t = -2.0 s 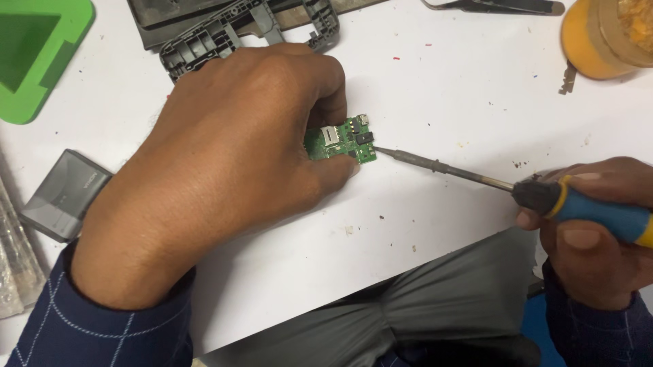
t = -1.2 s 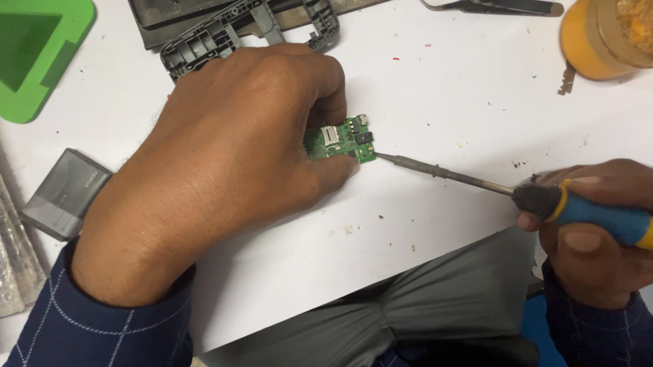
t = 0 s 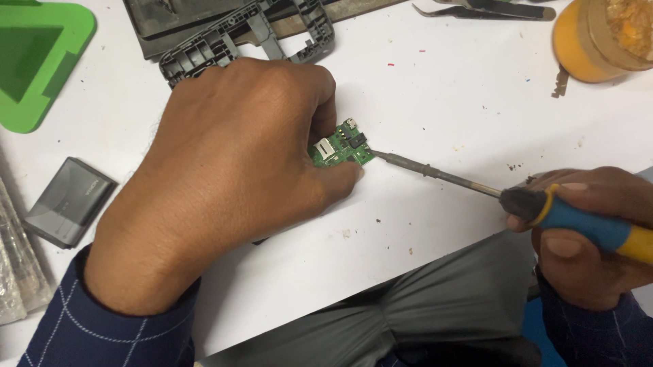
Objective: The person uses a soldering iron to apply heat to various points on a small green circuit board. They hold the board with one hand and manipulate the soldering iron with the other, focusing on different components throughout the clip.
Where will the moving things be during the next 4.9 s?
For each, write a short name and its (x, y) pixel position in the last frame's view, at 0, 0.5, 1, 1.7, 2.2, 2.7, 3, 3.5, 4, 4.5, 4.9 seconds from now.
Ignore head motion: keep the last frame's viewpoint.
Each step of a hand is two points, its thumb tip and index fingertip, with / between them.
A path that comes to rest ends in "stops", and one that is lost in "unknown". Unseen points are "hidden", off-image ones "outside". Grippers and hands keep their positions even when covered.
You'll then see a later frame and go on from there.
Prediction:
blue and yellow soldering iron: (523, 203) (517, 184) (532, 153) (413, 68) (418, 60) (548, 135) (518, 187) (471, 215) (450, 225) (438, 225) (438, 226)
small green circuit board: (320, 156) (308, 140) (296, 137) (285, 156) (289, 153) (291, 144) (299, 130) (286, 153) (292, 152) (286, 155) (284, 154)
left hand: (334, 160)/(312, 141) (317, 150)/(294, 130) (310, 146)/(280, 127) (299, 172)/(269, 145) (305, 171)/(274, 147) (312, 164)/(280, 130) (313, 146)/(289, 109) (254, 134)/(239, 130) (263, 152)/(240, 144) stops
right hand: (551, 223)/(564, 184) (549, 210)/(563, 173) (534, 181)/(559, 149) (421, 142)/(437, 75) (422, 132)/(435, 69) (560, 169)/(607, 128) (546, 212)/(573, 176) (504, 237)/(534, 189) (476, 237)/(503, 193) (465, 236)/(486, 196) (461, 240)/(485, 198)

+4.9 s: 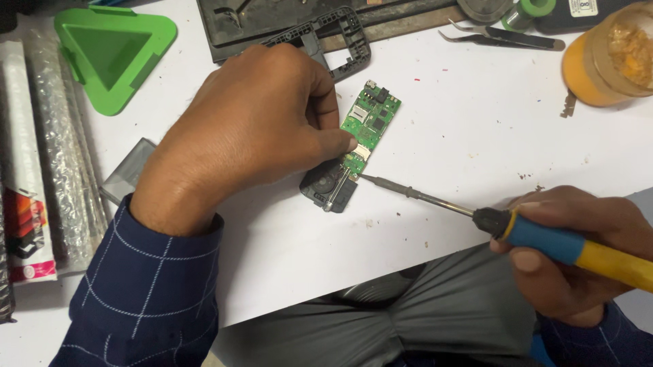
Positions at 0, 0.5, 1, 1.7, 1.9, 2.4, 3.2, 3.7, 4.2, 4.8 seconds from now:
blue and yellow soldering iron: (492, 221) (490, 219) (486, 222) (483, 225) (481, 224) (480, 225) (475, 221) (473, 220) (474, 223) (477, 225)
right hand: (515, 235)/(541, 196) (514, 231)/(537, 194) (511, 234)/(536, 198) (507, 238)/(534, 202) (503, 235)/(529, 201) (502, 236)/(524, 199) (496, 234)/(522, 198) (493, 235)/(519, 200) (497, 234)/(520, 201) (502, 236)/(522, 205)

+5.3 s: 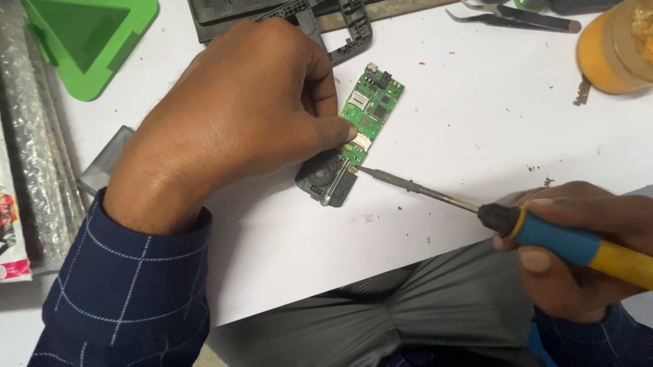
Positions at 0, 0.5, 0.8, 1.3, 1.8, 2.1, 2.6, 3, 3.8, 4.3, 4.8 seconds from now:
right hand: (525, 230)/(547, 197) (525, 228)/(552, 194) (527, 232)/(553, 199) (529, 224)/(543, 191) (525, 229)/(544, 191) (528, 230)/(552, 194) (535, 234)/(556, 193) (518, 230)/(543, 197) (517, 242)/(548, 199) (517, 236)/(532, 193) (520, 231)/(546, 188)

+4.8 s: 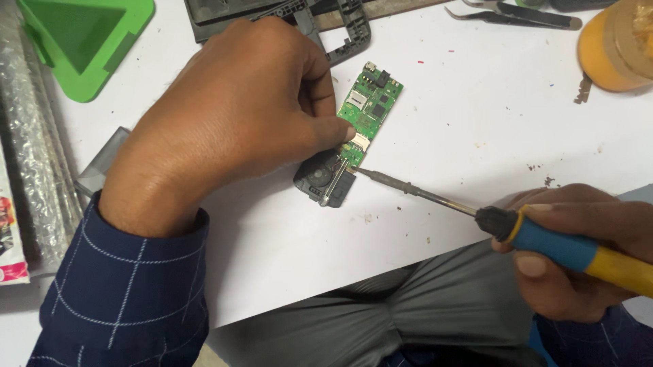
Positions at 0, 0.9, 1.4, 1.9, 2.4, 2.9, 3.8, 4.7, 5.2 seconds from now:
blue and yellow soldering iron: (496, 222) (496, 220) (551, 213) (554, 199) (536, 196) (522, 197) (536, 194) (524, 196) (538, 194)
small green circuit board: (354, 134) (353, 134) (356, 119) (373, 155) (367, 158) stops
left hand: (330, 130)/(313, 123) (329, 130)/(312, 125) (353, 138)/(320, 110) (344, 130)/(367, 124) (330, 133)/(346, 138) (330, 132)/(346, 142) (330, 133)/(340, 145) (327, 131)/(350, 142) (327, 131)/(344, 144)
right hand: (523, 232)/(550, 189) (528, 235)/(553, 201) (597, 246)/(587, 205) (560, 212)/(549, 192) (556, 216)/(542, 201) (532, 211)/(530, 187) (555, 208)/(535, 198) (547, 209)/(535, 192) (558, 207)/(531, 205)

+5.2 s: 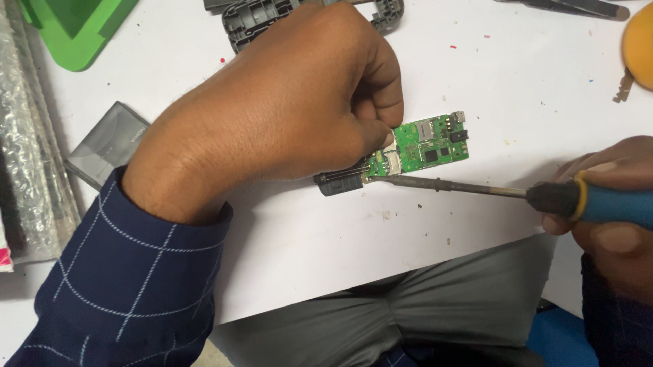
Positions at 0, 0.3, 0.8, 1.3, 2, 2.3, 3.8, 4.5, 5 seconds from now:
blue and yellow soldering iron: (553, 198) (551, 197) (545, 198) (546, 200) (536, 198) (544, 201) (543, 193) (635, 245) (603, 192)
small green circuit board: (396, 154) (395, 155) (398, 155) (400, 156) (401, 157) (402, 157) (403, 159) (404, 141) (404, 140)
left hand: (351, 121)/(371, 137) (353, 125)/(365, 139) (360, 124)/(372, 136) (361, 128)/(381, 132) (359, 128)/(382, 133) (357, 123)/(382, 133) (364, 133)/(381, 135) (367, 110)/(377, 111) (370, 106)/(375, 108)
right hand: (574, 213)/(544, 209) (570, 216)/(551, 201) (582, 219)/(573, 190) (585, 219)/(575, 172) (558, 210)/(553, 188) (575, 213)/(573, 175) (577, 201)/(563, 179) outside/(620, 240) (633, 199)/(613, 172)

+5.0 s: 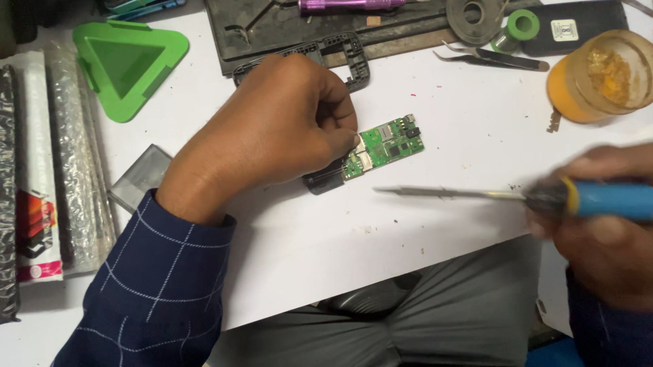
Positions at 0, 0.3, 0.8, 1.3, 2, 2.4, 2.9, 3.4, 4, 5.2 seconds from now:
blue and yellow soldering iron: (548, 197) (485, 172) (480, 174) (481, 173) (481, 173) (486, 174) (490, 177) (482, 179) (485, 175) (477, 174)
right hand: (570, 200)/(555, 180) (515, 186)/(522, 149) (505, 189)/(512, 147) (510, 184)/(512, 148) (508, 183)/(510, 149) (509, 182)/(516, 150) (508, 176)/(512, 147) (506, 185)/(513, 151) stops

